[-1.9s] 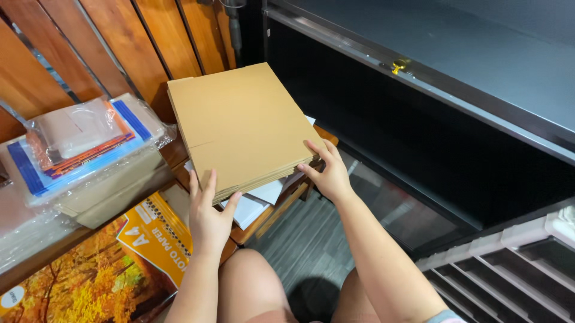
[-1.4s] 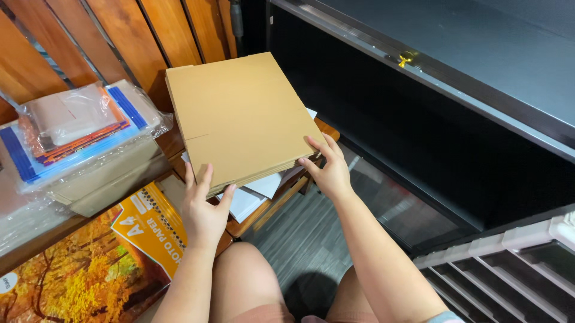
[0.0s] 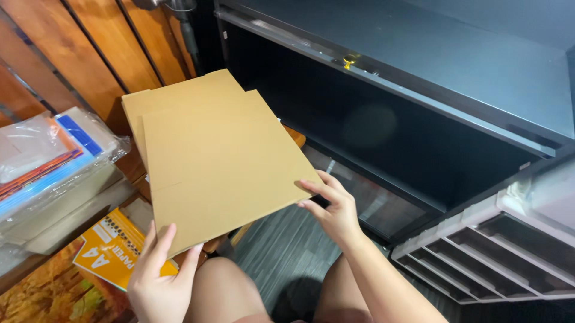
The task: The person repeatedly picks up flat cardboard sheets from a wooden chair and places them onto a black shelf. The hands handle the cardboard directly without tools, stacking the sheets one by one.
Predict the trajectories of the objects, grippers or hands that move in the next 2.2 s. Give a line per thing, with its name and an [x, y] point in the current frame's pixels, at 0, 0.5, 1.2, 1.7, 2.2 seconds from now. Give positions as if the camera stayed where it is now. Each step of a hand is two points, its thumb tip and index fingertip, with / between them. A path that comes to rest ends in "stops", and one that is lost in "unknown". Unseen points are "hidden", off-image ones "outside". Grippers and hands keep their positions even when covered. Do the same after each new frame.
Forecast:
flat brown cardboard sheet: [223, 161] [302, 122] [467, 29] [462, 38] [459, 47]
left hand: [195, 244]/[170, 227] [240, 233]/[214, 205] [371, 73]/[366, 51] [382, 57]/[379, 42] [375, 64]/[374, 49]
right hand: [299, 202]/[302, 182] [397, 207]/[411, 182] [497, 112]/[525, 97] [485, 96]/[507, 85] [478, 101]/[497, 94]

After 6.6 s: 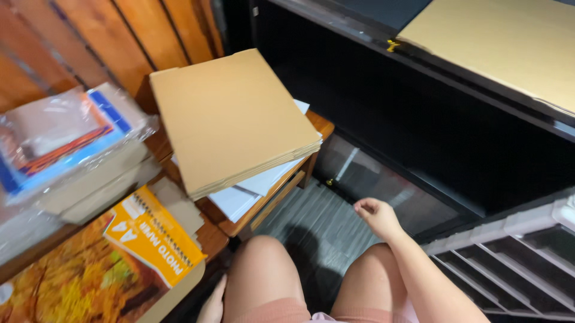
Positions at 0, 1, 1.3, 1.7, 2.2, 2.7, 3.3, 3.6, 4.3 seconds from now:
flat brown cardboard sheet: [232, 118] [231, 112] [233, 115] [237, 119] [240, 129] [303, 78] [478, 16] [515, 20] [510, 32]
right hand: [355, 208]/[354, 206] [296, 153]/[303, 126] [297, 153]/[305, 129] [298, 159]/[308, 135] [316, 166]/[327, 140] [419, 149]/[452, 110] [560, 106]/outside [556, 106]/outside [540, 108]/[569, 96]

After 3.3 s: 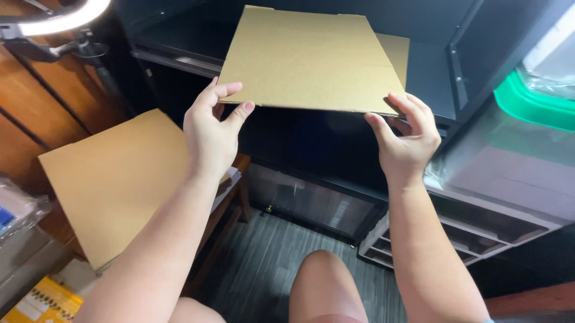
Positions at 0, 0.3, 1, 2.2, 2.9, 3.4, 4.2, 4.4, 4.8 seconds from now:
flat brown cardboard sheet: [307, 58] [339, 55] [345, 62] stops
left hand: [252, 104]/[238, 87] [271, 88]/[264, 73] [283, 85]/[274, 74] [264, 156]/[256, 147] [122, 245]/[89, 231] [142, 248]/[103, 230] [139, 248]/[100, 232] stops
right hand: [364, 114]/[393, 95] [371, 113]/[394, 97] [372, 114]/[384, 102] [315, 140]/[316, 140] [206, 200]/[209, 172] stops

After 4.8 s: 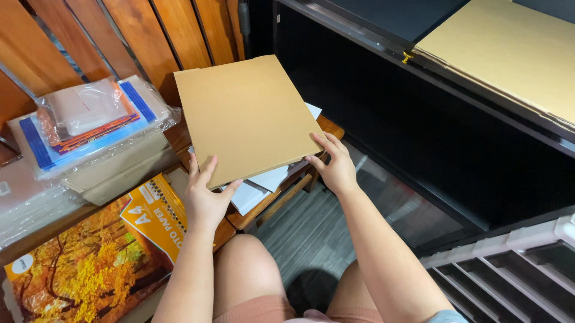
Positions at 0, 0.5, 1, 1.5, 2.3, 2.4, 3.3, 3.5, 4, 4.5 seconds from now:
flat brown cardboard sheet: [247, 118] [249, 123] [257, 134] [279, 113] [457, 41] [483, 46] [523, 50] [525, 48] [524, 49] [510, 46]
left hand: [240, 181]/[214, 157] [236, 185]/[216, 163] [237, 198]/[215, 172] [242, 187]/[221, 160] [392, 96]/[381, 63] [416, 87]/[407, 55] [443, 64]/[434, 47] [444, 60]/[436, 44] [448, 60]/[439, 40] [364, 131]/[360, 118]
right hand: [306, 158]/[314, 134] [314, 163]/[319, 142] [325, 174]/[335, 150] [358, 161]/[371, 135] [524, 122]/[565, 103] [543, 126]/outside [558, 122]/outside [560, 121]/outside [564, 118]/outside [463, 126]/[472, 120]

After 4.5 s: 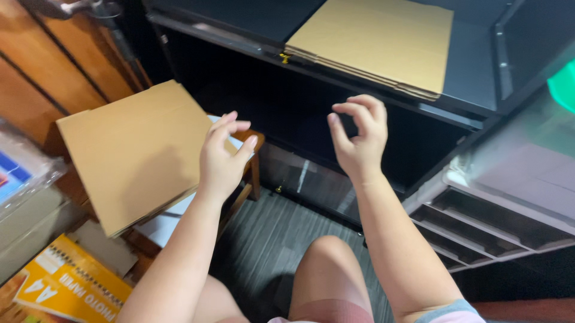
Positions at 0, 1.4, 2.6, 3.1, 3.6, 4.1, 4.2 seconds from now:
flat brown cardboard sheet: [135, 153] [151, 146] stops
left hand: [254, 137]/[246, 125] [152, 216]/[117, 196] stops
right hand: [333, 114]/[338, 107] [215, 174]/[224, 146] [214, 174]/[222, 148] [216, 175]/[223, 148] [216, 175]/[224, 148] [221, 173]/[224, 150] [225, 173]/[226, 151]

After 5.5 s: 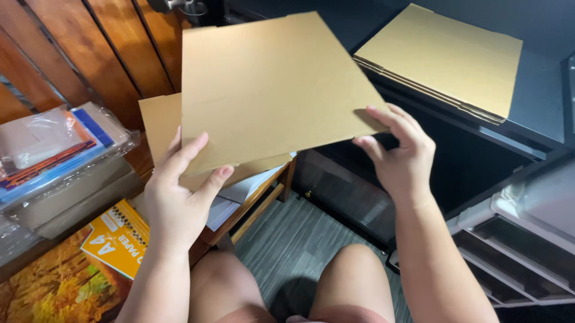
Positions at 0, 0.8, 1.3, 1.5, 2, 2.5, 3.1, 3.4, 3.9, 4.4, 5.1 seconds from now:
flat brown cardboard sheet: [271, 94] [418, 56] [429, 63] [429, 61] [435, 56] stops
flat brown cardboard sheet: [162, 121] [162, 121] [162, 121] [162, 121] [162, 121] [162, 121] [162, 121] [162, 121] [210, 138] [202, 135] [204, 134]
left hand: [230, 166]/[204, 134] [352, 79]/[348, 56] [367, 80]/[358, 60] [371, 76]/[363, 59] [379, 69]/[371, 54] [382, 65]/[376, 50] [332, 151]/[326, 119] [237, 182]/[220, 162] [210, 198]/[185, 177] stops
right hand: [354, 136]/[371, 108] [466, 118]/[494, 104] [469, 122]/[492, 110] [475, 117]/[493, 106] [477, 111]/[495, 101] [480, 105]/[494, 99] [429, 122]/[429, 117] [310, 164]/[311, 150] [264, 176]/[270, 148] stops

